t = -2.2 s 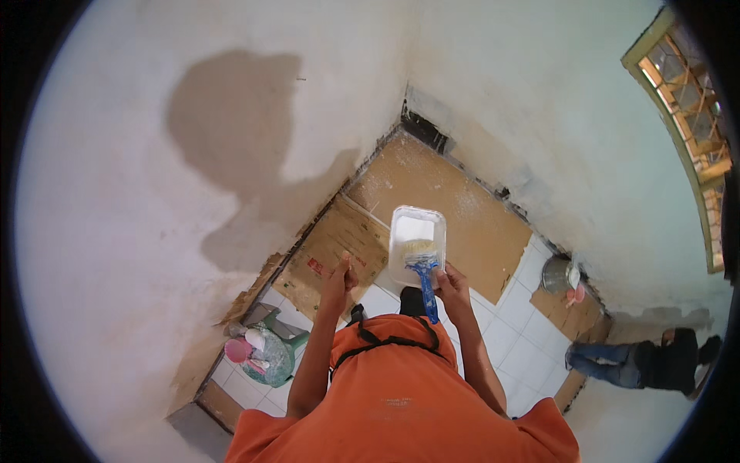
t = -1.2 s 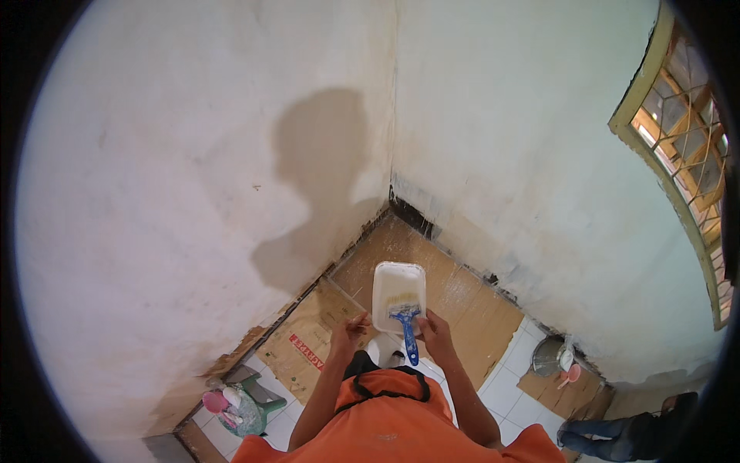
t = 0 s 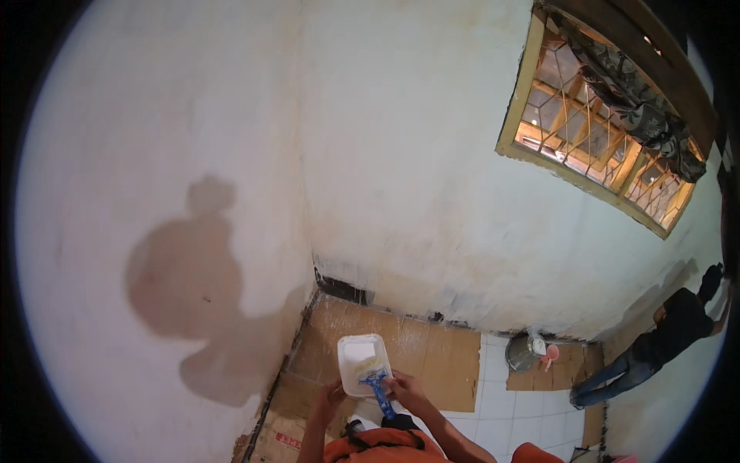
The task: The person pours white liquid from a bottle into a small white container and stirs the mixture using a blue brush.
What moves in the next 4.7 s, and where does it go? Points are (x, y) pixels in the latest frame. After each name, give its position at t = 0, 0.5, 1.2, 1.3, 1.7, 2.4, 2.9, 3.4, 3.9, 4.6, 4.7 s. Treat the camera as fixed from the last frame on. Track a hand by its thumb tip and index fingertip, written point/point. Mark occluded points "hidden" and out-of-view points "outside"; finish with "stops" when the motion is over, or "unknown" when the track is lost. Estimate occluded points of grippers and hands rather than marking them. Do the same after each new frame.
blue-handled paintbrush: (376, 384) (378, 379) (379, 384) (378, 382) (370, 380) (371, 341) (368, 352) (375, 363) (370, 349) (370, 369) (372, 370)
left hand: (334, 385)/(343, 379) (345, 368)/(348, 361) (337, 364)/(354, 352) (334, 363)/(352, 351) (335, 363)/(356, 351) (345, 359)/(363, 347) (349, 355)/(366, 347) (344, 352)/(363, 340) (350, 359)/(365, 349) (344, 350)/(362, 337) (344, 350)/(362, 337)
right hand: (390, 378)/(383, 373) (390, 377)/(384, 375) (391, 377)/(384, 372) (401, 380)/(396, 368) (386, 396)/(374, 385) (367, 348)/(370, 340) (365, 361)/(365, 354) (370, 373)/(371, 365) (366, 357)/(367, 349) (368, 375)/(368, 364) (370, 377)/(371, 367)

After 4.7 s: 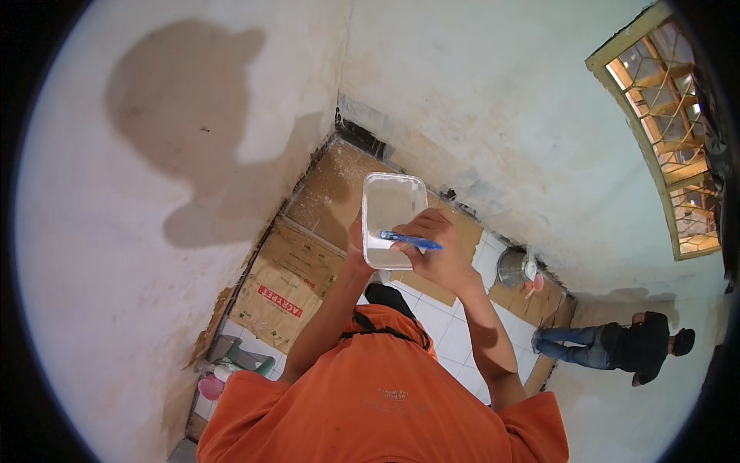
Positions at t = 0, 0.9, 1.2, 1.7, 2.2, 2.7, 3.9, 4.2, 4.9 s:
small white plastic container: (394, 221) (399, 231) (400, 226) (395, 223) (399, 225) (399, 231) (412, 231) (411, 231) (406, 226)
blue-handled paintbrush: (402, 238) (396, 202) (392, 216) (398, 249) (393, 231) (401, 202) (415, 227) (415, 217) (417, 223)
left hand: (366, 204)/(393, 193) (371, 217)/(389, 208) (371, 210)/(393, 201) (364, 208)/(393, 200) (369, 211)/(397, 203) (374, 216)/(394, 208) (385, 207)/(415, 204) (384, 208)/(413, 204) (380, 210)/(405, 200)
right hand: (397, 248)/(401, 234) (400, 211)/(399, 202) (397, 222)/(394, 209) (397, 262)/(395, 246) (392, 241)/(390, 226) (401, 212)/(401, 201) (413, 238)/(411, 230) (412, 226)/(413, 216) (416, 231)/(414, 216)

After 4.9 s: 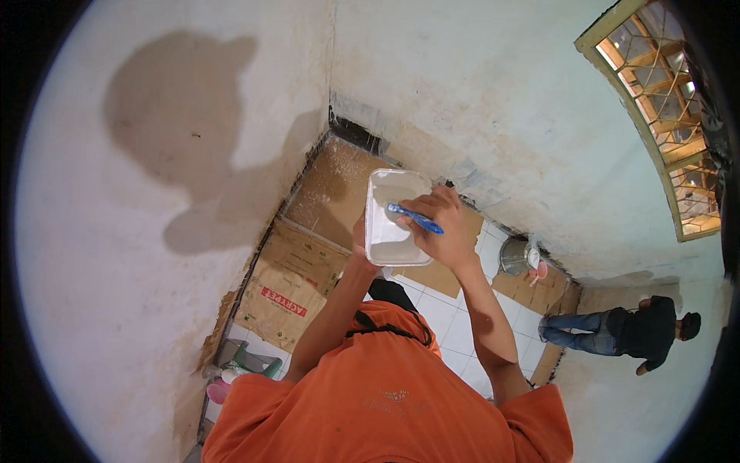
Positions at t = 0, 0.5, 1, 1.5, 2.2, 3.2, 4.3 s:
blue-handled paintbrush: (408, 214) (421, 234) (408, 226) (410, 198) (400, 252) (410, 210) (428, 243)
left hand: (371, 204)/(396, 192) (372, 205)/(400, 195) (381, 206)/(409, 198) (377, 210)/(400, 202) (375, 205)/(402, 195) (381, 212)/(405, 206) (371, 210)/(395, 198)
right hand: (409, 222)/(406, 207) (413, 246)/(412, 233) (408, 237)/(406, 228) (409, 208)/(407, 199) (401, 259)/(395, 246) (407, 220)/(407, 209) (415, 251)/(418, 239)

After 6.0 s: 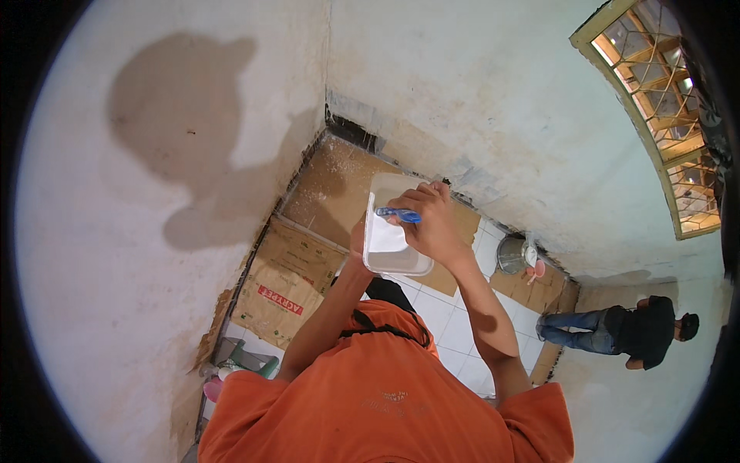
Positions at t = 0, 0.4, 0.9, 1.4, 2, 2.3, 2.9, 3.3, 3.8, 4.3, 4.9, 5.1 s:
blue-handled paintbrush: (393, 214) (392, 247) (409, 233) (396, 218) (405, 191) (405, 189) (417, 225) (415, 242) (412, 207) (399, 222) (421, 253) (423, 241)
left hand: (371, 208)/(395, 200) (374, 207)/(403, 200) (373, 197)/(410, 195) (371, 194)/(397, 188) (370, 205)/(392, 196) (366, 206)/(388, 195) (370, 203)/(398, 194) (381, 199)/(412, 196) (389, 207)/(413, 199) (377, 202)/(405, 193) (378, 201)/(409, 194) (383, 199)/(413, 194)
right hand: (398, 220)/(394, 209) (397, 256)/(392, 245) (405, 245)/(405, 237) (394, 230)/(396, 225) (398, 201)/(400, 192) (402, 197)/(402, 185) (412, 234)/(412, 224) (412, 250)/(409, 241) (410, 216)/(414, 209) (413, 229)/(400, 218) (424, 260)/(410, 251) (419, 250)/(412, 238)

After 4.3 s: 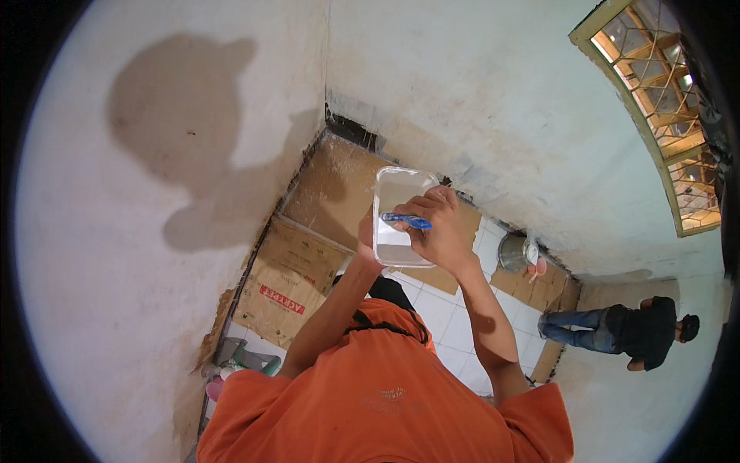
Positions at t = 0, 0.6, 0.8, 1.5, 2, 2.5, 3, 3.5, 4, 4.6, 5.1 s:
small white plastic container: (407, 216) (408, 216) (410, 219) (405, 219) (389, 211) (400, 216) (400, 215) (397, 218) (392, 215) (389, 214) (394, 218)
blue-handled paintbrush: (400, 219) (423, 250) (424, 238) (419, 196) (432, 219) (412, 176) (387, 195) (401, 201) (386, 226) (400, 237) (389, 201)
left hand: (377, 200)/(405, 190) (378, 199)/(409, 191) (383, 196)/(413, 191) (375, 204)/(398, 193) (357, 206)/(381, 193) (366, 203)/(390, 189) (370, 196)/(395, 185) (367, 202)/(391, 192) (360, 198)/(390, 189) (358, 199)/(387, 189) (366, 208)/(388, 199)
right hand: (414, 226)/(401, 215) (425, 257)/(411, 248) (420, 247)/(413, 235) (416, 202)/(418, 191) (419, 223)/(425, 224) (407, 181)/(418, 186) (401, 202)/(391, 190) (397, 206)/(397, 193) (386, 229)/(385, 216) (393, 239)/(394, 228) (391, 205)/(392, 192)

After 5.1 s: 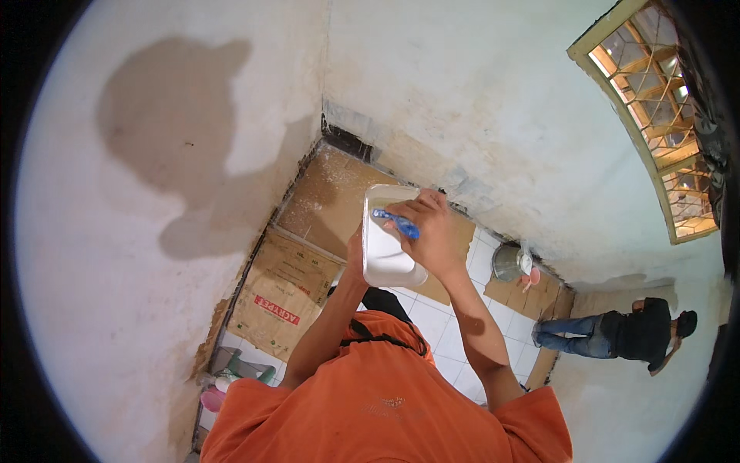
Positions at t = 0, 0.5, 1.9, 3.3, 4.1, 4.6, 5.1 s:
small white plastic container: (394, 235) (395, 235) (390, 234) (396, 224) stops
blue-handled paintbrush: (391, 220) (391, 227) (396, 240) (423, 211) (389, 226) (396, 220) (413, 212)
left hand: (366, 224)/(388, 216) (364, 221)/(387, 213) (361, 221)/(385, 213) (367, 207)/(391, 198) (367, 211)/(392, 202) (366, 210)/(390, 203) (369, 198)/(398, 191)
right hand: (393, 224)/(394, 211) (389, 229)/(390, 212) (394, 250)/(393, 240) (414, 217)/(416, 208) (386, 239)/(396, 234) (392, 232)/(403, 231) (405, 222)/(410, 213)

